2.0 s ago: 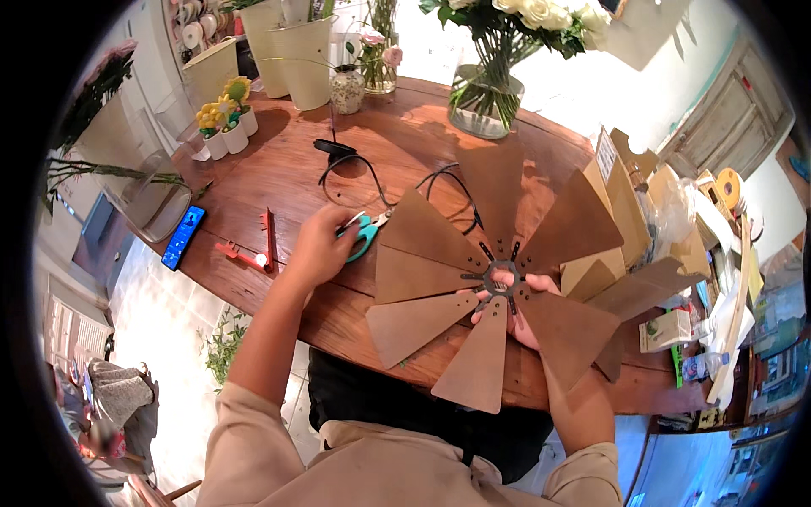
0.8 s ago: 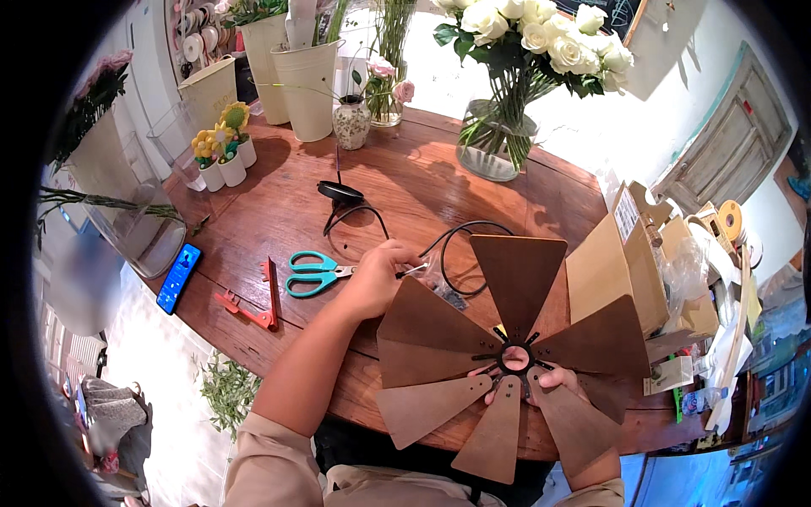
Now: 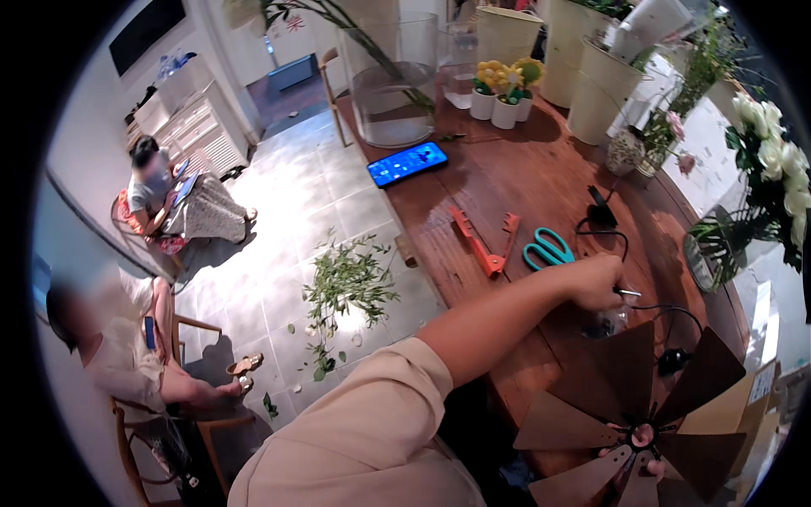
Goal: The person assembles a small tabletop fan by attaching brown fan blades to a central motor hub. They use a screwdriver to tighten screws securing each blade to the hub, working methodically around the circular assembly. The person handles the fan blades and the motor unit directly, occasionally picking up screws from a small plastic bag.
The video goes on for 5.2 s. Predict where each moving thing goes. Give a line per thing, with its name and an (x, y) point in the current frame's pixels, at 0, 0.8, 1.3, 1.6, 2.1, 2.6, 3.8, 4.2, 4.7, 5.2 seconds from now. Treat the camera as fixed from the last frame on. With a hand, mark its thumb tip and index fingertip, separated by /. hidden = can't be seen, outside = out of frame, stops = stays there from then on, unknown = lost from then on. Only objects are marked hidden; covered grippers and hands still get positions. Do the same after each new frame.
small black-handled screwdriver: (622, 292) (621, 301) (599, 299) (595, 288) (594, 286) (597, 277) (586, 273) (593, 284) (591, 286) (569, 242)
small clear plastic bag of screws: (607, 321) (610, 322) (595, 313) (590, 302) (590, 301) (594, 293) (593, 288) (597, 295) (595, 290) (574, 262)
left hand: (618, 301)/(614, 299) (612, 316)/(606, 307) (589, 317)/(589, 307) (582, 291)/(585, 290) (580, 298)/(579, 288) (583, 281)/(582, 277) (580, 285)/(581, 275) (583, 299)/(585, 289) (579, 283)/(580, 278) (556, 247)/(553, 243)

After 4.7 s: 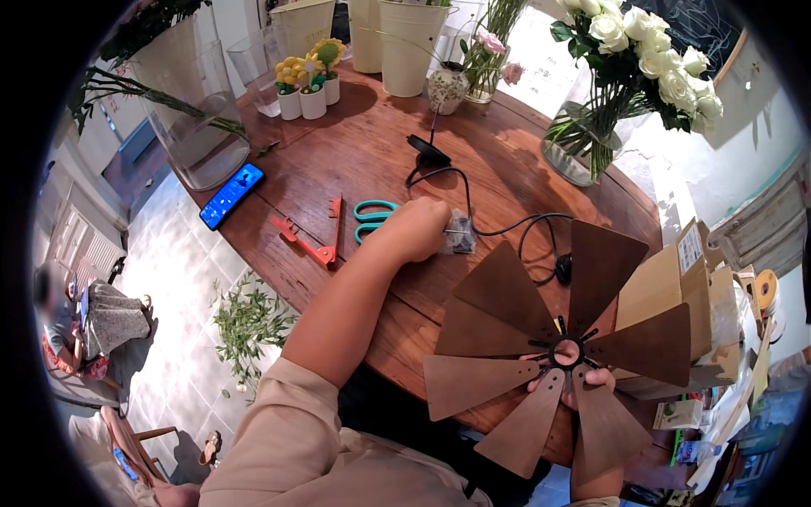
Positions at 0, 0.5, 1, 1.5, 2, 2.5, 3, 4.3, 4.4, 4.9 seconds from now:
small black-handled screwdriver: (451, 232) (411, 199) (397, 173) (457, 242) (426, 205) (468, 365) (462, 372) (511, 357) (511, 355) (518, 374)
small clear plastic bag of screws: (457, 233) (425, 216) stops
left hand: (437, 234)/(437, 229) (399, 210)/(396, 207) (408, 194)/(404, 188) (450, 250)/(451, 241) (443, 219)/(440, 215) (481, 368)/(490, 361) (463, 359)/(472, 352) (519, 361)/(527, 350) (518, 360)/(524, 350) (517, 369)/(539, 360)
right hand: (592, 379)/(572, 353) (594, 382)/(570, 352) (593, 380)/(563, 350) (593, 380)/(562, 348) (585, 373)/(570, 349) (574, 376)/(540, 346) (575, 361)/(549, 362) (585, 347)/(538, 349) (591, 350)/(541, 349) (584, 342)/(539, 349)

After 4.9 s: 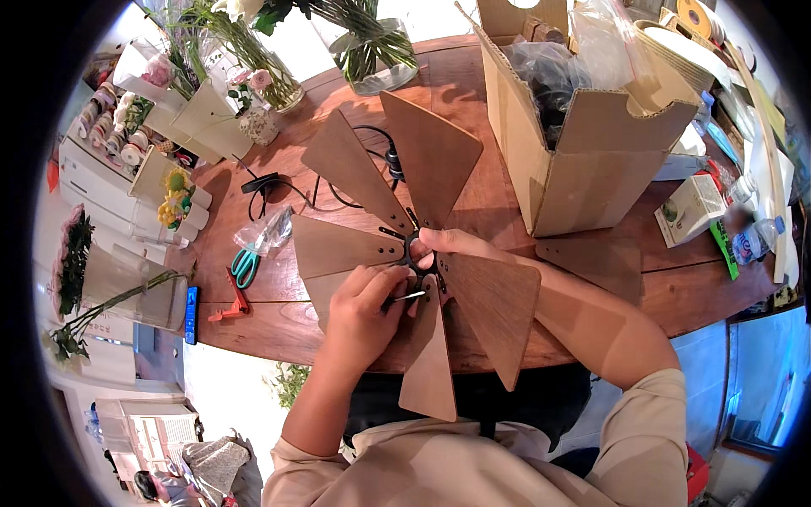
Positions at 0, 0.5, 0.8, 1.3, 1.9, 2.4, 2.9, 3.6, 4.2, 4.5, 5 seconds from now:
small black-handled screwdriver: (398, 299) (395, 331) (399, 331) (400, 331) (401, 332) (394, 321) (403, 317) (351, 283) (366, 280) (373, 280) (391, 266)
left hand: (400, 294)/(405, 274) (394, 311)/(400, 284) (395, 313)/(401, 285) (396, 316)/(403, 287) (397, 314)/(402, 289) (389, 304)/(397, 277) (393, 314)/(405, 276) (357, 290)/(362, 279) (378, 282)/(377, 276) (381, 283)/(387, 275) (394, 265)/(385, 257)
right hand: (422, 225)/(402, 262) (424, 221)/(406, 262) (423, 221)/(407, 267) (421, 221)/(425, 254) (419, 223)/(422, 256) (415, 226)/(412, 260) (413, 238)/(405, 259) (420, 245)/(405, 261) (419, 246)/(410, 258) (419, 245)/(409, 259) (419, 242)/(393, 257)

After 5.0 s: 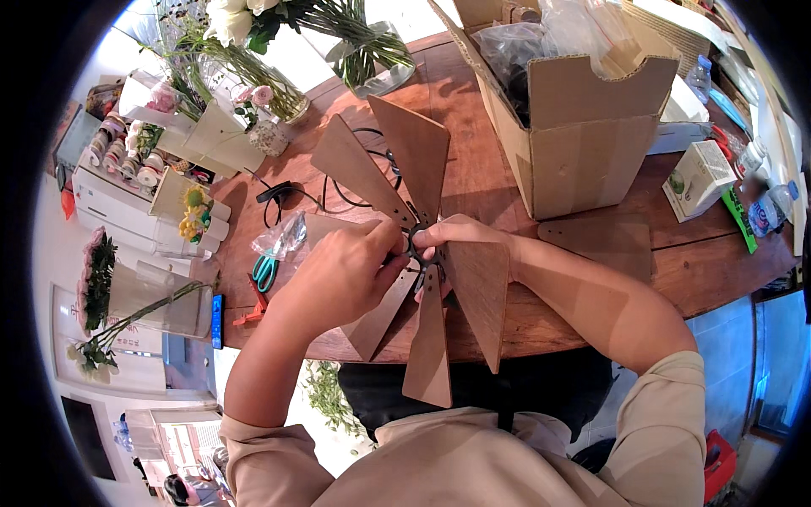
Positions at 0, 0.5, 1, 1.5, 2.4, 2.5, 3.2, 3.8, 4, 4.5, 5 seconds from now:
brown fan blade assembly with black hub: (423, 243) (423, 243) (423, 243) (424, 242) (423, 241) (426, 240) (441, 234) (443, 238) (446, 239) (442, 240) (438, 241)
small black-handled screwdriver: (394, 259) (402, 266) (393, 265) (393, 260) (354, 260) (336, 254) (310, 231) (288, 329) (305, 332) (314, 325) (316, 329)
left hand: (397, 258)/(387, 251) (404, 272)/(398, 260) (391, 270)/(391, 258) (383, 267)/(387, 256) (362, 270)/(361, 263) (346, 263)/(343, 256) (319, 234)/(315, 231) (298, 306)/(299, 305) (321, 322)/(322, 324) (335, 322)/(335, 320) (335, 312)/(330, 307)
right hand: (421, 234)/(401, 250) (419, 237)/(410, 255) (421, 238)/(409, 253) (421, 238)/(410, 254) (417, 237)/(419, 249) (420, 238)/(421, 249) (453, 222)/(446, 239) (461, 252)/(436, 245) (461, 248)/(438, 243) (457, 252)/(435, 244) (453, 253)/(433, 244)

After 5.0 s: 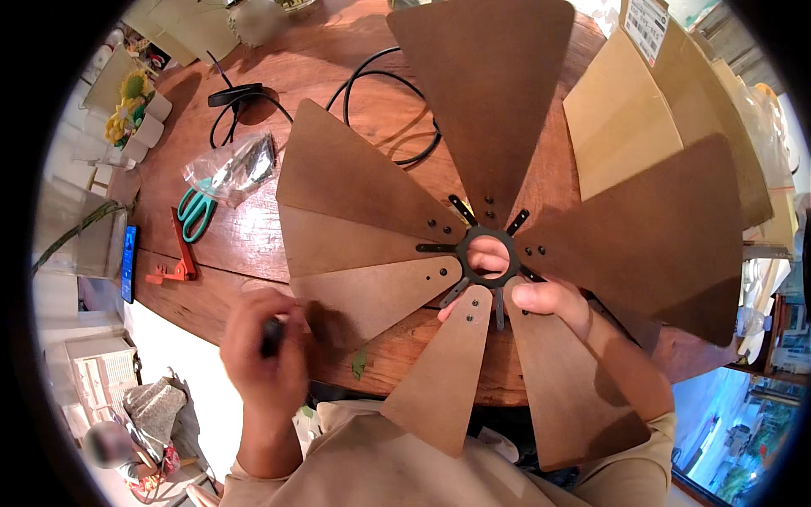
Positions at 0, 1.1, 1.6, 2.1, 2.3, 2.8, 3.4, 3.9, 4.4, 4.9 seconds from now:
brown fan blade assembly with black hub: (488, 256) (485, 255) (485, 256) (484, 254) (483, 253) (486, 255) (481, 252) (472, 249) stops
small black-handled screwdriver: (272, 336) (387, 286) (309, 250) (372, 284) (370, 282) (384, 282) (416, 271) (424, 290) (408, 269) (418, 277)
left hand: (301, 310)/(296, 304) (403, 286)/(410, 269) (350, 255)/(361, 240) (392, 284)/(385, 275) (393, 281)/(386, 272) (399, 279)/(402, 274) (387, 272)/(400, 256) (421, 294)/(424, 281) (379, 275)/(386, 266) (386, 288)/(393, 267)
right hand: (520, 293)/(465, 248) (493, 273)/(470, 268) (488, 266)/(479, 268) (486, 265)/(477, 273) (486, 266)/(478, 274) (488, 265)/(485, 272) (484, 254)/(474, 264) (477, 253)/(450, 258) (473, 252)/(443, 257) (470, 249)/(443, 258)

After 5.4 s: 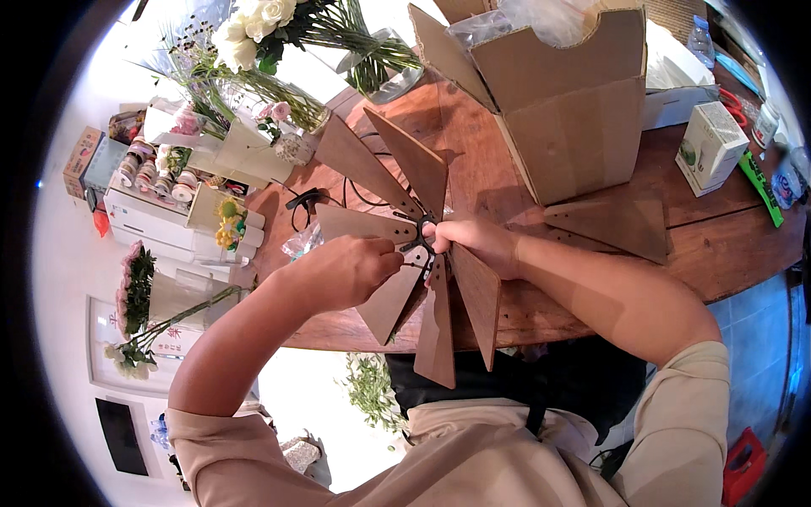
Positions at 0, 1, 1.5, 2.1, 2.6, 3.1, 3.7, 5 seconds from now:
small black-handled screwdriver: (409, 264) (411, 271) (413, 270) (412, 265) (402, 257) (404, 261) hidden (410, 244)
left hand: (390, 267)/(388, 264) (388, 278)/(376, 279) (377, 288)/(376, 285) (380, 285)/(377, 283) (386, 262)/(382, 265) (391, 268)/(384, 273) (397, 278)/(393, 280) (398, 257)/(388, 263)
right hand: (430, 245)/(418, 253) (424, 233)/(431, 262) (431, 237)/(438, 259) (432, 237)/(436, 258) (431, 229)/(434, 253) stops

